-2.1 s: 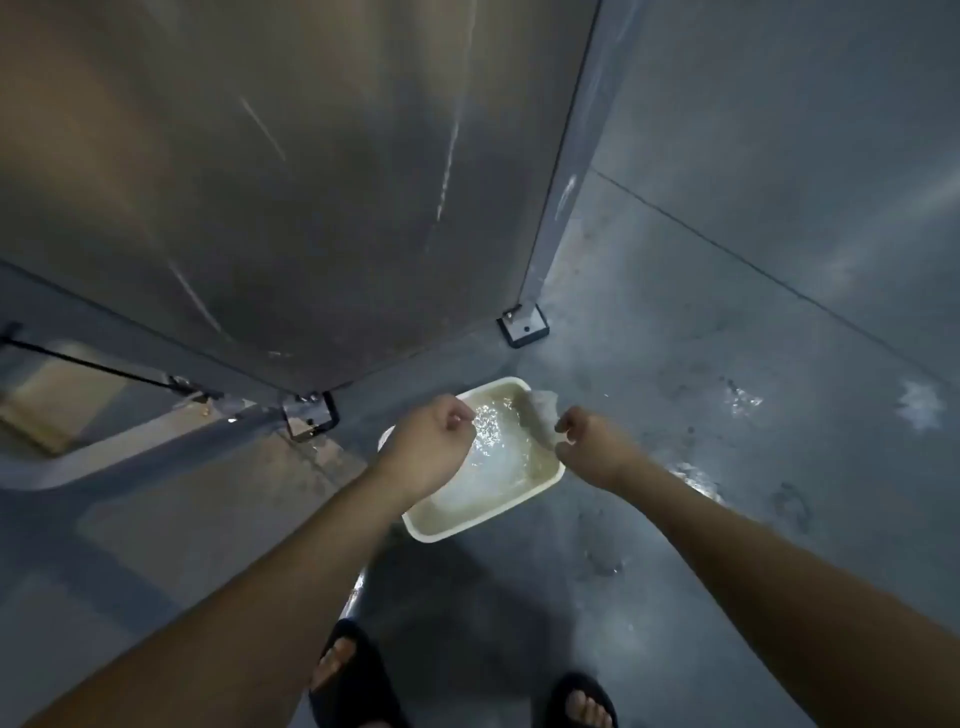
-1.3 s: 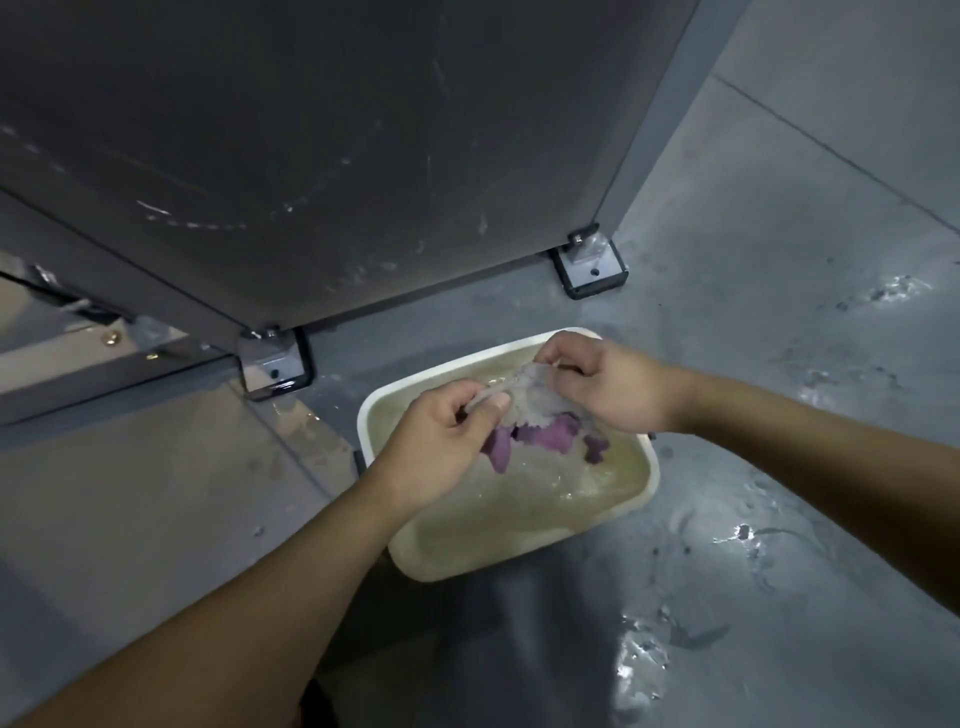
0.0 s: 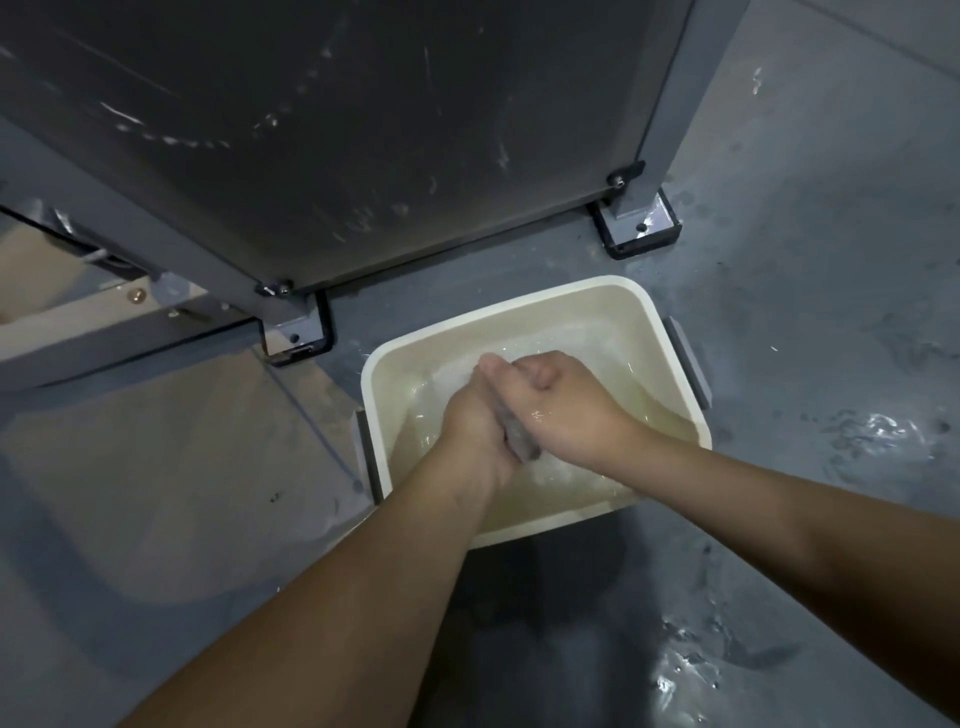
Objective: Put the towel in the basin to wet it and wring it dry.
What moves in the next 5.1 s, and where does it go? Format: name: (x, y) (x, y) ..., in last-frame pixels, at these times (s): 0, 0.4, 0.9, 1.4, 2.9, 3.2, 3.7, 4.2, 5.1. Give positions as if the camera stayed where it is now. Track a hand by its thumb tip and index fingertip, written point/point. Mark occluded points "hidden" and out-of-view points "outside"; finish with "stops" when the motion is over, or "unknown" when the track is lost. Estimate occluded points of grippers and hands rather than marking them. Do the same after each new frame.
purple and gray towel: (518, 434) (540, 434) (490, 415) (504, 407) (504, 431) (505, 413) (500, 416) (517, 408) (503, 419)
left hand: (499, 370)/(539, 401) (518, 374)/(551, 397) (470, 378)/(496, 384) (469, 413)/(469, 367) (492, 361)/(510, 391) (472, 429)/(474, 406) (480, 388)/(496, 396) (513, 408)/(502, 397) (488, 410)/(496, 409)
right hand: (489, 353)/(517, 424) (543, 336)/(537, 406) (521, 364)/(538, 363) (565, 354)/(573, 352) (496, 369)/(513, 419) (545, 391)/(541, 374) (476, 363)/(490, 417) (513, 349)/(521, 403) (514, 423)/(506, 440)

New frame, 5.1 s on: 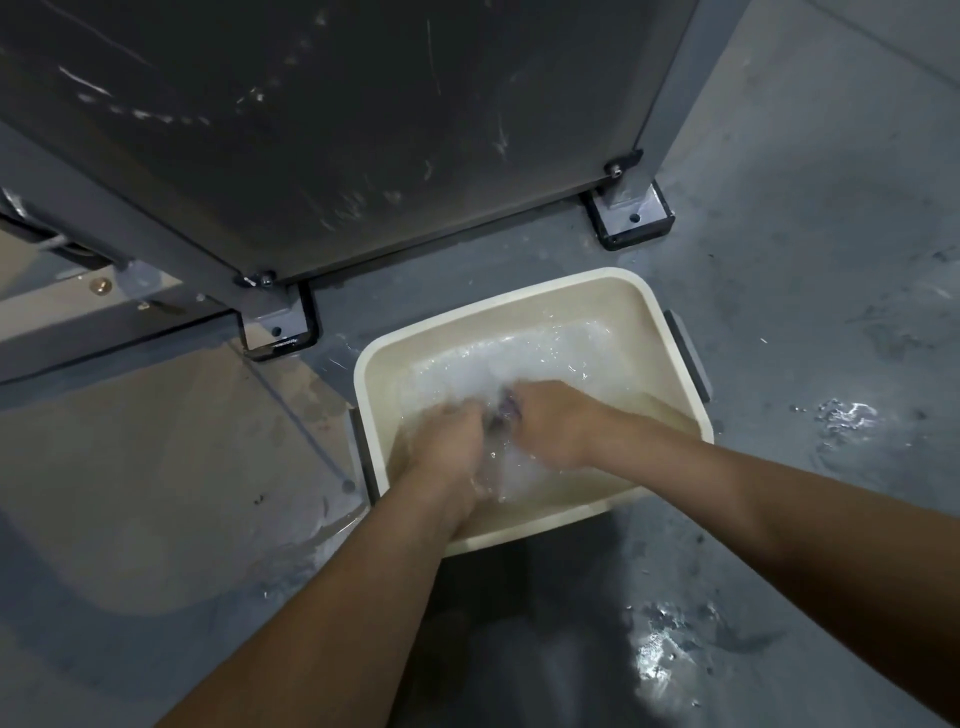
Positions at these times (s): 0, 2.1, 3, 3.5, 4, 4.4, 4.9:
purple and gray towel: (501, 414) (501, 433) (531, 428) (506, 408) (512, 420) (537, 388) (529, 394)
left hand: (485, 406)/(493, 404) (506, 374)/(525, 392) (529, 450)/(523, 443) (474, 357)/(546, 391) (537, 459)/(527, 440) (522, 404)/(499, 393) (494, 396)/(520, 371)
right hand: (513, 419)/(505, 437) (481, 363)/(505, 404) (535, 392)/(539, 403) (527, 418)/(507, 385) (557, 408)/(540, 386) (561, 376)/(573, 386) (581, 373)/(549, 356)

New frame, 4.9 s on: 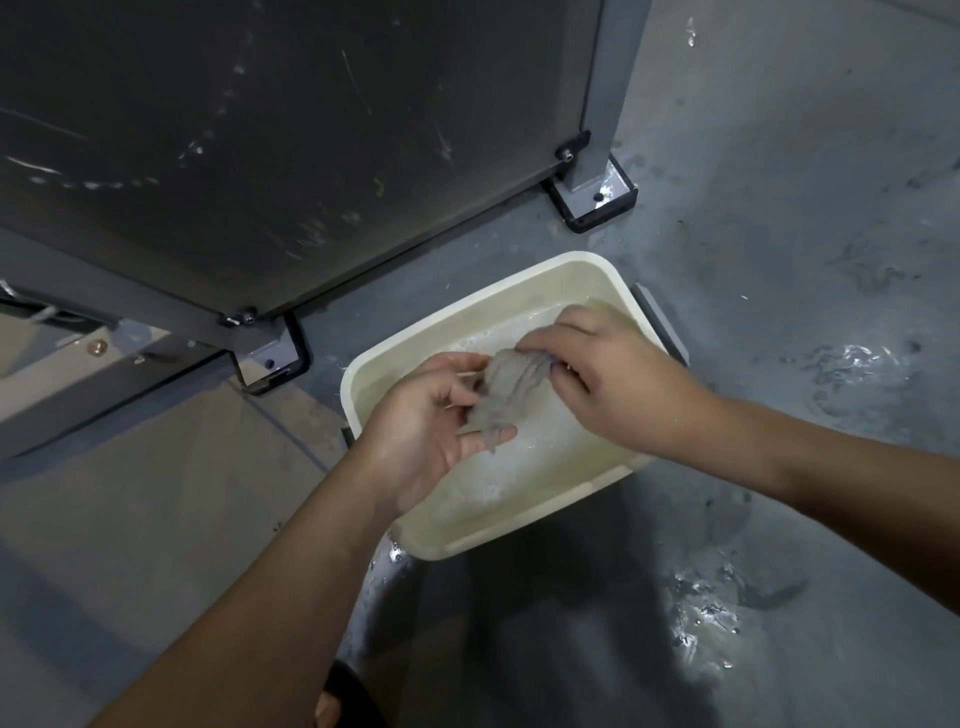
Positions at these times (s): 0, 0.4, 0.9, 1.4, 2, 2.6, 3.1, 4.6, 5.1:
purple and gray towel: (509, 387) (500, 380) (477, 388) (514, 394) (519, 417) (521, 394) (499, 451) (462, 381) (315, 123)
left hand: (474, 394)/(498, 366) (507, 352)/(534, 376) (496, 429)/(475, 404) (538, 442)/(537, 417) (527, 455)/(500, 447) (496, 392)/(498, 401) (563, 447)/(556, 454) (493, 426)/(459, 412) (208, 113)/(213, 156)
right hand: (554, 359)/(524, 347) (519, 364)/(523, 383) (530, 395)/(495, 359) (541, 386)/(519, 362) (548, 409)/(551, 409) (536, 402)/(551, 414) (526, 373)/(483, 348) (463, 373)/(456, 375) (409, 171)/(280, 8)

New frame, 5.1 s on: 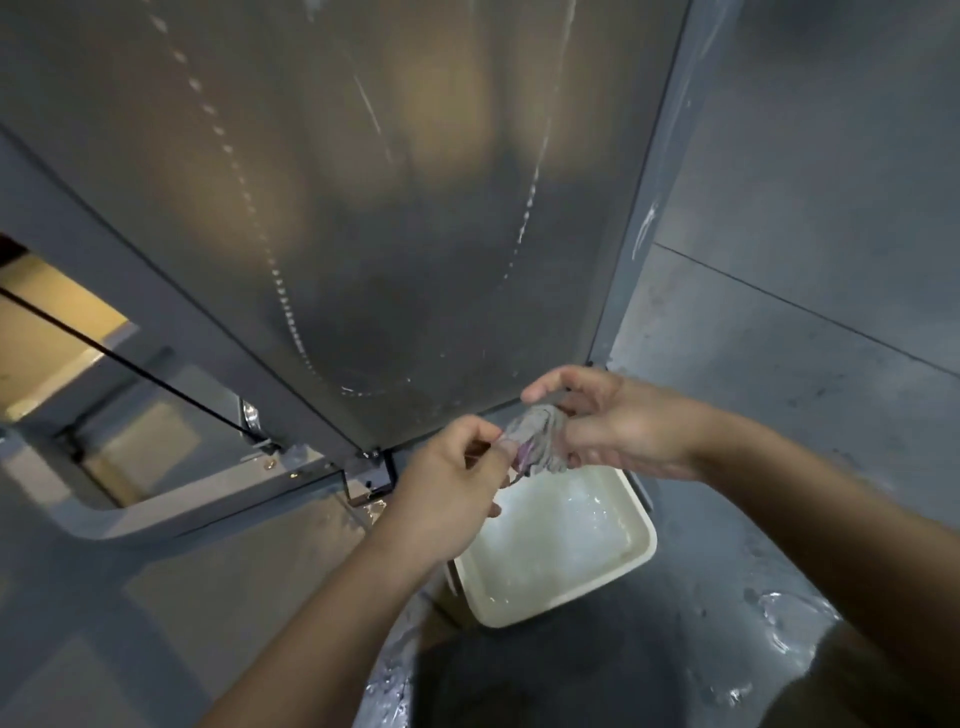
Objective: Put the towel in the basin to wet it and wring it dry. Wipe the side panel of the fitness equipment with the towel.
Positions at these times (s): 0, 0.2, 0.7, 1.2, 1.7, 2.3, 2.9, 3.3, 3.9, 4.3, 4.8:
purple and gray towel: (535, 440) (529, 444) (508, 450) (491, 448) (505, 453) (511, 432) (504, 441) (515, 452) (485, 412) (475, 331) (440, 343)
left hand: (512, 435)/(514, 446) (494, 413)/(501, 428) (505, 426)/(491, 419) (439, 436)/(458, 425) (466, 393)/(466, 408) (468, 411)/(466, 431) (477, 456)/(467, 428) (479, 422)/(467, 447) (410, 404)/(422, 412) (353, 423)/(320, 379) (342, 428)/(284, 370)
right hand: (557, 453)/(525, 409) (560, 465)/(531, 423) (536, 456)/(524, 459) (575, 444)/(542, 443) (515, 428)/(525, 439) (526, 419)/(545, 383) (542, 447)/(522, 414) (539, 406)/(551, 429) (481, 412)/(489, 404) (479, 324)/(481, 327) (456, 354)/(445, 340)

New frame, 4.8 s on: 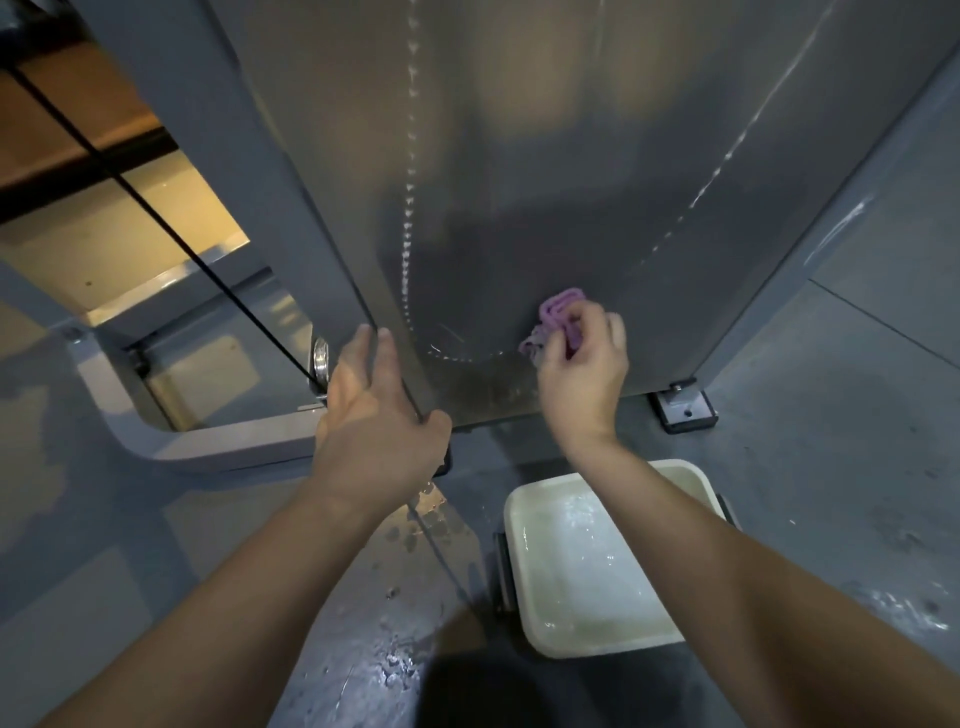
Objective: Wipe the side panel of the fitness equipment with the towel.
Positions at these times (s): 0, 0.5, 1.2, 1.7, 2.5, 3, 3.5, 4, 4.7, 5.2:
purple and gray towel: (554, 324) (529, 347) (510, 370) (485, 354) (481, 373) (471, 332) (491, 344) (480, 318) (431, 330) (440, 335)
left hand: (435, 400)/(380, 320) (448, 385)/(385, 307) (438, 389)/(388, 308) (419, 392)/(388, 304) (421, 403)/(390, 309) stops
right hand: (569, 340)/(561, 322) (547, 357)/(535, 343) (527, 379)/(507, 368) (497, 367)/(485, 360) (495, 383)/(478, 374) (481, 338)/(476, 340) (509, 359)/(495, 346) (494, 329)/(480, 309) (439, 343)/(429, 329) (456, 360)/(437, 333)

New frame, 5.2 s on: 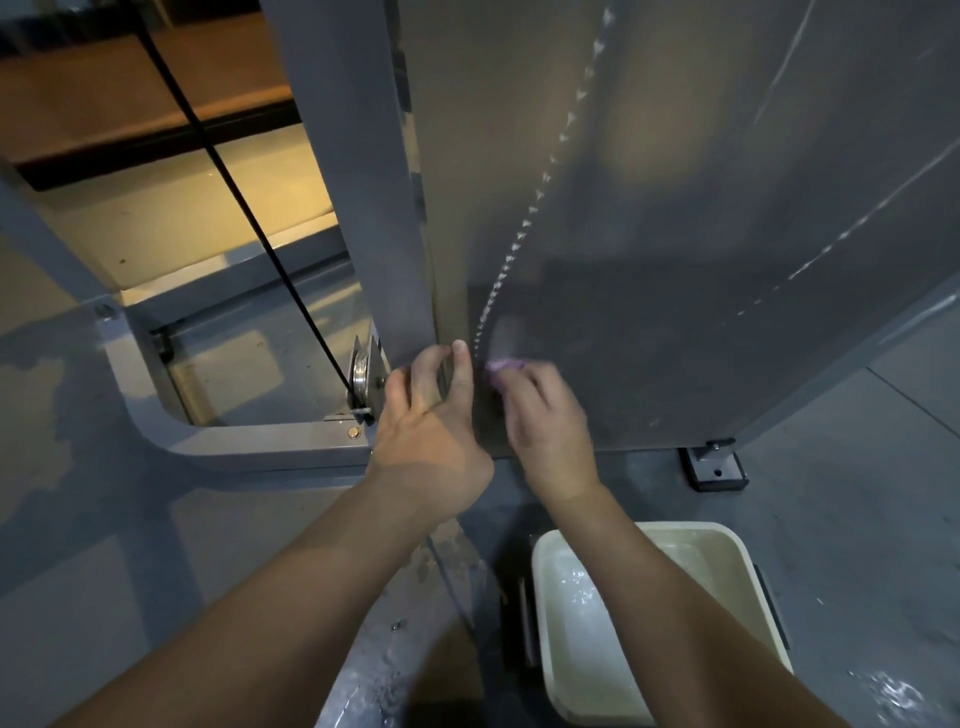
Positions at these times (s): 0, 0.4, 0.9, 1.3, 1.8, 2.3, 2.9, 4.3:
purple and gray towel: (502, 369) (528, 331) (513, 364) (509, 380) (488, 391) (475, 392) (501, 276) (506, 298)
left hand: (477, 436)/(452, 330) (474, 435)/(453, 332) (478, 436)/(454, 333) (473, 439)/(454, 332) (453, 422)/(446, 314) (402, 397)/(424, 265) (419, 339)/(365, 226) (466, 248)/(335, 190)
right hand: (516, 397)/(500, 368) (554, 336)/(536, 311) (534, 374)/(515, 351) (524, 392)/(509, 371) (504, 427)/(489, 387) (497, 415)/(480, 389) (530, 284)/(509, 254) (527, 329)/(501, 292)

